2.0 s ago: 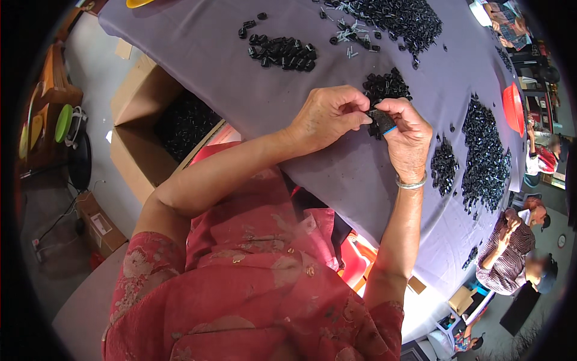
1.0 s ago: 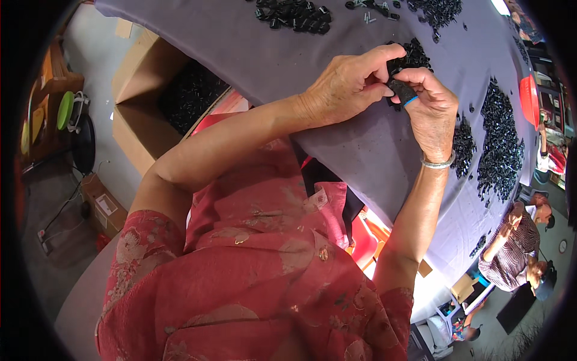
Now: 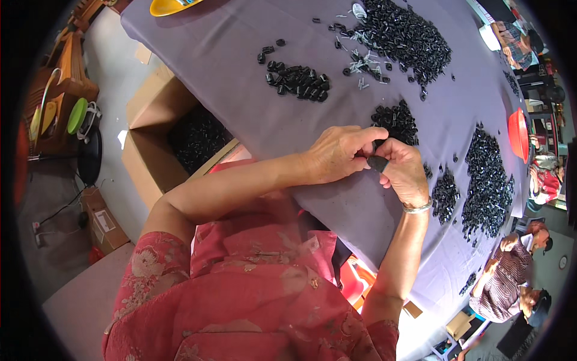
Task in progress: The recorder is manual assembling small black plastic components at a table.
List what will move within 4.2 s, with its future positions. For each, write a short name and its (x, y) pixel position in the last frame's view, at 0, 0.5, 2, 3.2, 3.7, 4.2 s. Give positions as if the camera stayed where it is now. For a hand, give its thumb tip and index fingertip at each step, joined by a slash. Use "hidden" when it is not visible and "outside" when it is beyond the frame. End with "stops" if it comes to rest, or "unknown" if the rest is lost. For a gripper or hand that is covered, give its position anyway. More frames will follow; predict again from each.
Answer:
small black plastic component: (372, 150) (371, 152) (298, 53) stops
left hand: (364, 162)/(385, 133) (360, 165)/(380, 143) (173, 83)/(171, 77) (299, 52)/(301, 48) (308, 58)/(307, 46) (189, 73)/(188, 68)
right hand: (369, 159)/(375, 157) (370, 163)/(375, 163) (389, 138)/(394, 143) (397, 136)/(403, 143) (397, 136)/(402, 144) (402, 139)/(405, 145)

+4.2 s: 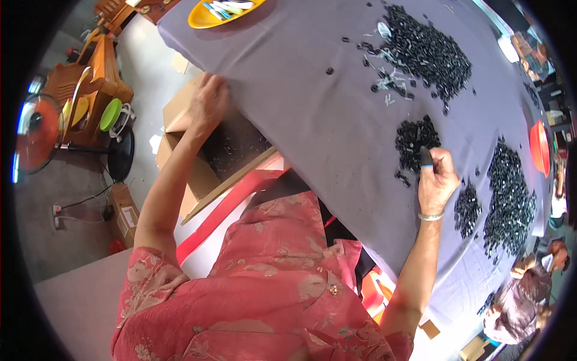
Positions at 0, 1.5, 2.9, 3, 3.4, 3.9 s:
left hand: (225, 85)/(224, 80) (375, 93)/(376, 85) (326, 76)/(331, 70) (330, 81)/(335, 77) (396, 147)/(401, 142) (358, 126)/(362, 120)
right hand: (425, 152)/(428, 158) (429, 117)/(429, 113) (397, 93)/(395, 84) (397, 93)/(396, 86) (414, 103)/(415, 97) (404, 87)/(392, 74)

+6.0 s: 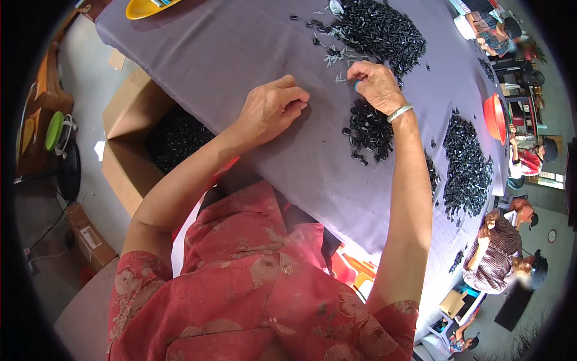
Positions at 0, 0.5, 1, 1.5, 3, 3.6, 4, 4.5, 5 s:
small black plastic component: hidden hidden hidden (358, 155) (373, 137) (374, 144) (373, 146) (375, 148) (378, 150)
left hand: (301, 105)/(303, 100) (300, 104)/(303, 99) (301, 104)/(303, 100) (352, 160)/(361, 151) (365, 127)/(369, 126) (369, 145)/(372, 142) (371, 151)/(371, 146) (373, 153)/(373, 148) (376, 154)/(376, 149)
right hand: (362, 86)/(351, 79) (384, 123)/(368, 112) (392, 126)/(390, 116) (386, 148)/(383, 140) (382, 143)/(384, 136) (381, 146)/(383, 140) (379, 147)/(384, 138) (380, 149)/(389, 138) (385, 148)/(396, 137)

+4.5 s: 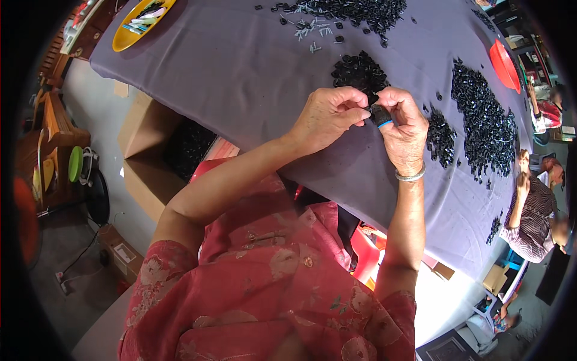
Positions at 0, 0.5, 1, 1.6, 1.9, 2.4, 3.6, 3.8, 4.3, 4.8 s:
small black plastic component: (369, 108) (371, 109) (372, 111) (375, 108) (372, 108) (364, 110) (305, 89) (310, 90) (310, 88) (322, 92)
left hand: (367, 114)/(366, 109) (370, 114)/(370, 109) (371, 116)/(371, 111) (372, 112)/(372, 108) (370, 113)/(371, 109) (363, 115)/(363, 110) (304, 95)/(304, 90) (305, 95)/(305, 91) (307, 92)/(307, 89) (319, 99)/(318, 93)
right hand: (376, 110)/(380, 95) (379, 106)/(386, 91) (378, 110)/(387, 92) (377, 105)/(390, 88) (374, 107)/(385, 87) (370, 110)/(374, 106) (374, 37)/(365, 32) (357, 24)/(353, 19) (356, 37)/(358, 35) (339, 86)/(332, 77)

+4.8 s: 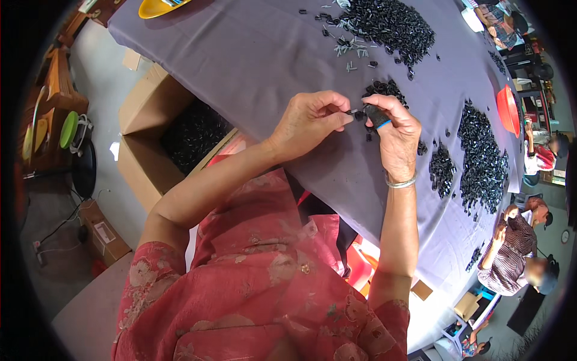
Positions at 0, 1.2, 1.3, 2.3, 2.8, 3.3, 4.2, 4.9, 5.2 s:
small black plastic component: (352, 112) (359, 120) (357, 121) (339, 137) (339, 140) (298, 77) hidden (272, 53) (272, 53)
left hand: (348, 117)/(347, 112) (354, 128)/(357, 109) (352, 130)/(356, 110) (336, 147)/(355, 120) (331, 149)/(349, 129) (300, 83)/(302, 72) (314, 67)/(324, 55) (312, 102)/(316, 92) (316, 114)/(323, 107)
right hand: (369, 109)/(365, 100) (369, 126)/(365, 117) (368, 127)/(364, 119) (349, 142)/(347, 138) (346, 147)/(343, 141) (420, 115)/(420, 113) (412, 114)/(413, 115) (393, 126)/(390, 117) (392, 133)/(385, 124)

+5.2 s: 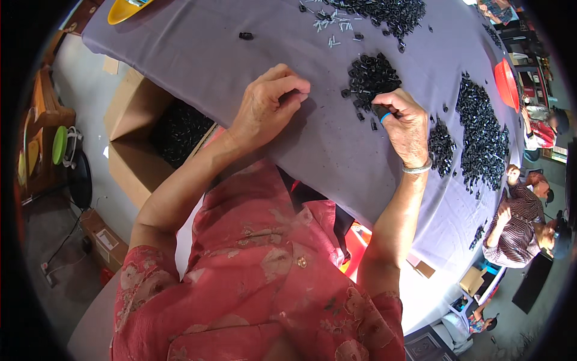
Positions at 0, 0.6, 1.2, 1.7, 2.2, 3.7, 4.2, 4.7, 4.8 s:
small black plastic component: hidden hidden hidden (332, 115) (323, 102) (324, 98) stops
left hand: (300, 96)/(306, 88) (299, 97)/(305, 90) (300, 97)/(307, 90) (328, 127)/(328, 107) (318, 107)/(321, 98) (319, 103)/(324, 95) stops
right hand: (385, 111)/(377, 101) (395, 121)/(386, 105) (384, 120)/(381, 111) (342, 116)/(339, 109) (346, 103)/(335, 94) (344, 99)/(339, 93) (341, 95)/(332, 83) (334, 95)/(327, 83) (339, 98)/(327, 85)

